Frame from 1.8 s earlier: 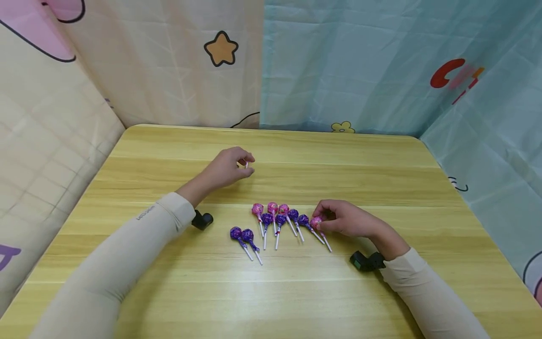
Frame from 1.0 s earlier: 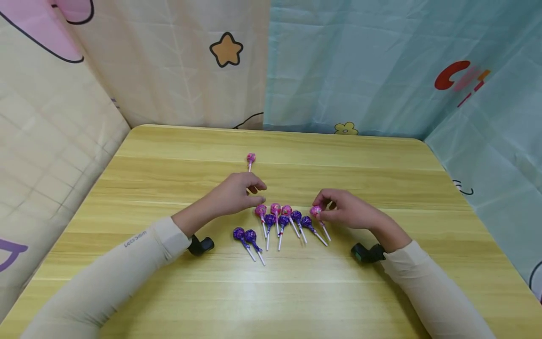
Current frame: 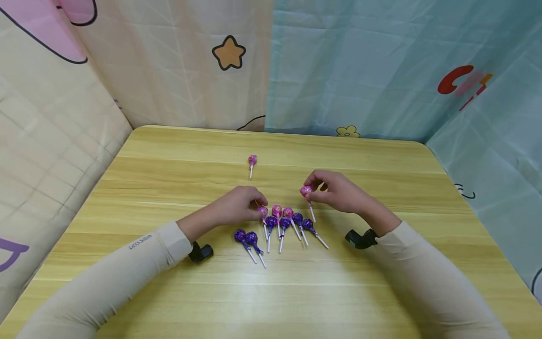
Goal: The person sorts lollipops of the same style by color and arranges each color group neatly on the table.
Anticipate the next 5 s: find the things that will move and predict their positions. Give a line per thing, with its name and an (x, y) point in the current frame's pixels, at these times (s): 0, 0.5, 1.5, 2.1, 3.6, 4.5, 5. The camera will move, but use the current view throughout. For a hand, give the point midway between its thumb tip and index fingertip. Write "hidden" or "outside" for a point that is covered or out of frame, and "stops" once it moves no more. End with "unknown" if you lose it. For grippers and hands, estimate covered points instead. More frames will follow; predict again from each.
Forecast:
pink lollipop: (307, 198) (299, 194) (293, 183) (284, 179) (263, 163) stops
right hand: (303, 194) (295, 189) (289, 178) (279, 174) (261, 157) stops

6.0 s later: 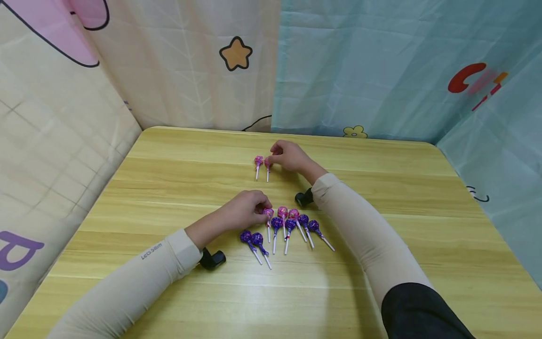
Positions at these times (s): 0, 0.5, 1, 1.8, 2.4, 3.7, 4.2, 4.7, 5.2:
left hand: (268, 217) (268, 217) (269, 216) (269, 216) (269, 216) (270, 219) (270, 219) (271, 216) (273, 205)
right hand: (267, 156) (272, 154) (275, 164) (284, 186) (288, 205) (291, 216) stops

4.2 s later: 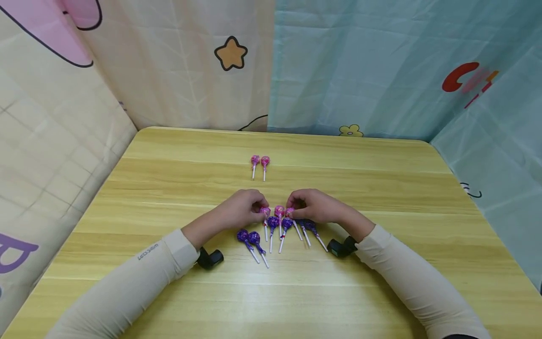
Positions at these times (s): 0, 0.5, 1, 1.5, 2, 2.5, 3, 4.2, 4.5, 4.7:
pink lollipop: (265, 217) (267, 214) (268, 204) (268, 195) (271, 187) (275, 177) (275, 168) (275, 161) stops
left hand: (265, 215) (266, 212) (268, 202) (267, 192) (270, 184) (275, 172) (274, 164) (276, 157) stops

